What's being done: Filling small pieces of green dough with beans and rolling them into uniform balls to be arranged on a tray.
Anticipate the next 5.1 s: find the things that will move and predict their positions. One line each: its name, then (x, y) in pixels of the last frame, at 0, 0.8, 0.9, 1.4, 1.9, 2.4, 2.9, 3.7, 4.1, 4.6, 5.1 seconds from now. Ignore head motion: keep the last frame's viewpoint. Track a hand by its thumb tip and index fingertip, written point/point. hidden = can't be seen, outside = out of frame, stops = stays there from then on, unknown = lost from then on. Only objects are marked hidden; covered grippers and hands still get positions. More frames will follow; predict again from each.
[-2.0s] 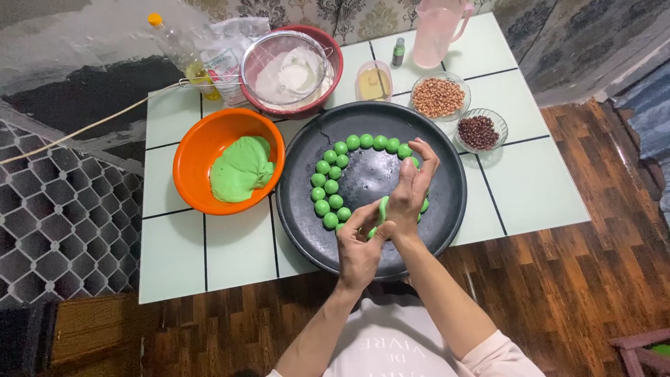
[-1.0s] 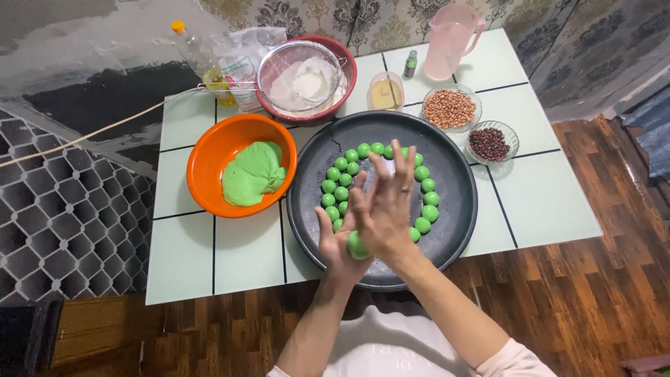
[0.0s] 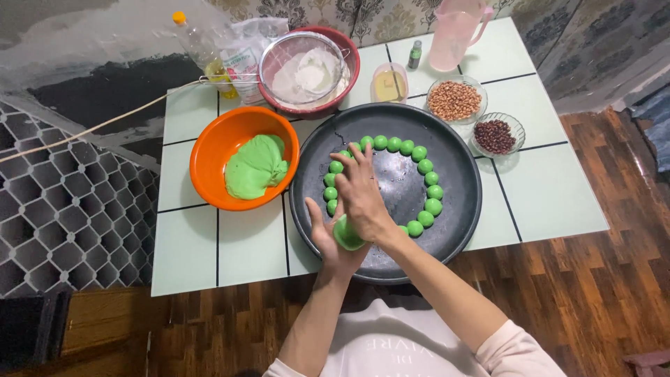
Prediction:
small piece of green dough: (349, 234) (357, 248) (354, 245) (341, 232) (338, 221) (359, 245) (360, 236) (377, 198) (377, 190) (360, 196) (380, 185)
left hand: (303, 200)/(348, 171) (308, 198)/(350, 172) (307, 197)/(349, 171) (296, 192)/(340, 163) (293, 191)/(337, 164) (321, 198)/(361, 174) (318, 191)/(361, 164) (334, 164)/(374, 141) (339, 158)/(372, 138) (323, 167)/(351, 146) (342, 156)/(374, 135)
right hand: (337, 183)/(333, 169) (334, 196)/(342, 158) (332, 196)/(338, 162) (346, 228)/(344, 222) (339, 236)/(333, 224) (366, 177)/(357, 155) (349, 186)/(356, 154) (426, 148)/(432, 141) (453, 122)/(449, 120) (449, 114)/(447, 112) (386, 179)/(377, 181)

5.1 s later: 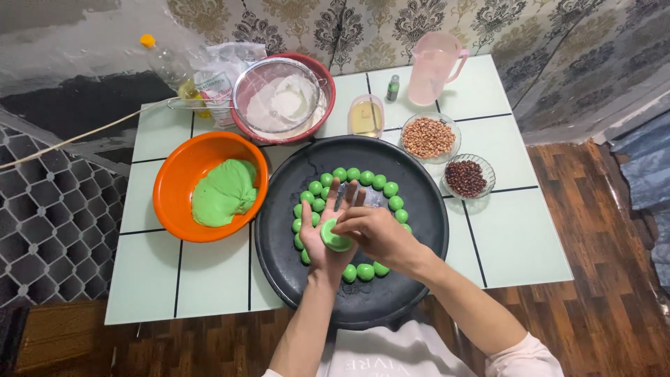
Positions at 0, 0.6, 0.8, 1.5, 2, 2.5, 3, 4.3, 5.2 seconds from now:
small piece of green dough: (336, 235) (331, 240) (332, 242) (337, 248) (333, 252) (339, 251) (346, 250) (346, 256) (345, 262)
left hand: (301, 201)/(336, 181) (296, 205)/(330, 185) (297, 205)/(332, 185) (303, 212)/(339, 193) (299, 216)/(336, 197) (304, 216)/(339, 194) (314, 214)/(350, 194) (319, 216)/(365, 201) (320, 214)/(371, 213)
right hand: (342, 231)/(332, 233) (347, 236)/(327, 232) (347, 231)/(331, 227) (340, 249)/(333, 248) (339, 251)/(330, 252) (345, 251)/(336, 247) (351, 253)/(341, 251) (358, 254)/(350, 246) (371, 269)/(353, 263)

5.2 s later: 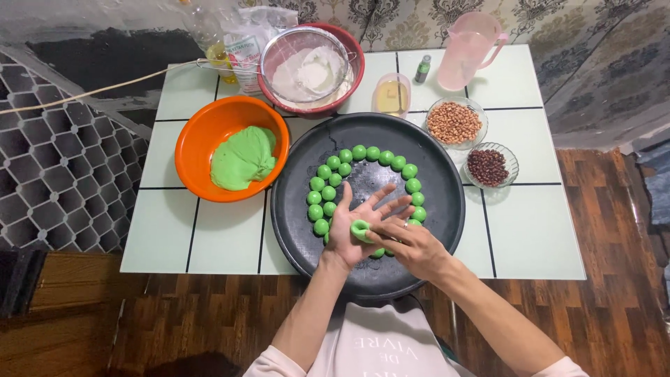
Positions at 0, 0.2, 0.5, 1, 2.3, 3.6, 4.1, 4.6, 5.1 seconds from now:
small piece of green dough: (361, 230) (364, 231) (363, 236) (364, 224) (343, 229) (329, 238) (331, 240) (336, 244) (334, 238)
left hand: (340, 182)/(392, 186) (347, 183)/(397, 191) (339, 184)/(396, 190) (334, 181)/(387, 182) (321, 180)/(365, 181) (313, 190)/(360, 191) (320, 189)/(366, 192) (330, 190)/(366, 190) (319, 186)/(359, 184)
right hand: (387, 239)/(369, 231) (376, 235)/(358, 227) (386, 240)/(366, 234) (388, 226)/(366, 220) (345, 238)/(338, 236) (352, 238)/(332, 240) (350, 240)/(333, 238) (352, 240)/(328, 236) (344, 239)/(333, 237)

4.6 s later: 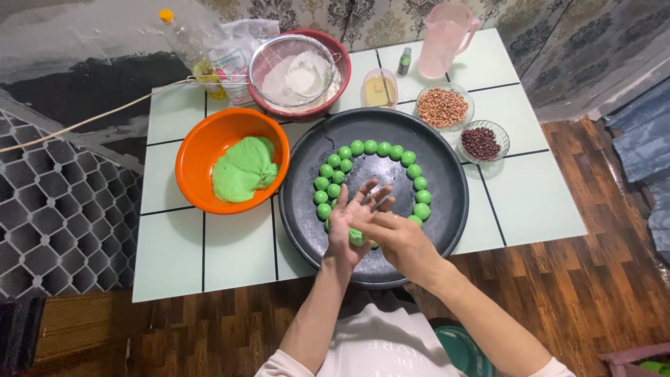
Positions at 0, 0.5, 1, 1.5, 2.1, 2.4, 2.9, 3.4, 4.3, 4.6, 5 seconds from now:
left hand: (341, 186)/(375, 181) (330, 184)/(368, 175) (312, 189)/(359, 171) (325, 189)/(370, 176) (329, 191)/(373, 178) (331, 189)/(372, 178) (316, 195)/(363, 176) (318, 196)/(363, 175) (332, 193)/(371, 179) stops
right hand: (374, 228)/(350, 227) (365, 229)/(354, 228) (367, 237)/(356, 230) (374, 238)/(358, 229) (367, 238)/(353, 234) (374, 239)/(355, 236) (376, 236)/(360, 229) (375, 235)/(360, 240) (380, 242)/(356, 237) (373, 236)/(359, 238) (366, 234)/(355, 228)

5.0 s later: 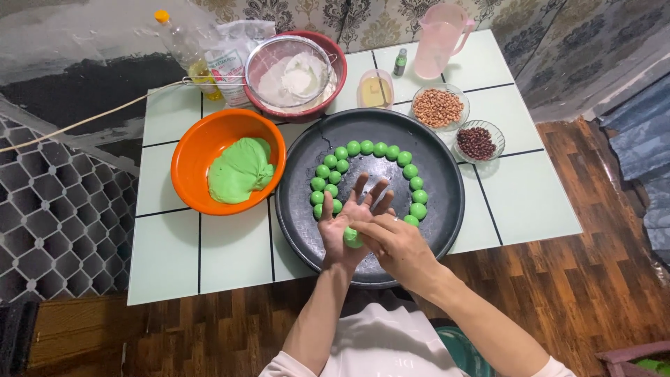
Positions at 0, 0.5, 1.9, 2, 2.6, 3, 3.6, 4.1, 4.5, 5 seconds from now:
small piece of green dough: (353, 237) (358, 239) (366, 240) (365, 239) (369, 231) (361, 233) (361, 235) (356, 240) (355, 244) (349, 246)
left hand: (323, 194)/(365, 175) (321, 196)/(369, 175) (333, 193)/(376, 176) (335, 191)/(373, 175) (348, 188)/(383, 185) (329, 191)/(373, 178) (333, 194)/(372, 180) (333, 201)/(360, 185) (301, 204)/(338, 171) (289, 204)/(323, 165)
right hand: (361, 233)/(350, 227) (370, 239)/(356, 239) (374, 241)/(369, 235) (376, 240)/(368, 237) (381, 232)/(370, 228) (383, 225)/(373, 222) (368, 232)/(363, 223) (356, 234)/(352, 213) (338, 256)/(345, 195) (323, 294)/(317, 236)

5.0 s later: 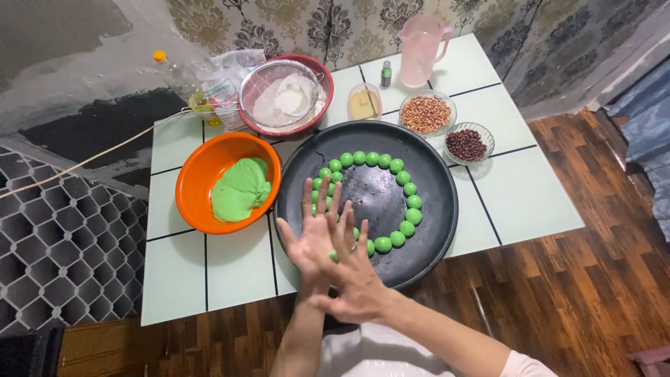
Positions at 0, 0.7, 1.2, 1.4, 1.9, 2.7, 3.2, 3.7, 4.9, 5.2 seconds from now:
small piece of green dough: (335, 256) (359, 241) (355, 235) (354, 233) (351, 228) (351, 228) (352, 229) (347, 249) (352, 238) hidden
left hand: (278, 219)/(309, 179) (305, 221)/(332, 183) (286, 216)/(318, 171) (324, 224)/(357, 190) (288, 216)/(332, 177) (299, 219)/(348, 181) (279, 216)/(322, 173) (269, 210)/(308, 162) (283, 218)/(338, 174) (302, 221)/(343, 180)
right hand: (310, 303)/(301, 247) (329, 244)/(342, 184) (319, 284)/(316, 215) (318, 250)/(321, 193) (324, 231)/(322, 180) (320, 228)/(320, 175) (328, 230)/(332, 176) (318, 267)/(311, 215) (333, 249)/(342, 192) (330, 248)/(332, 191)

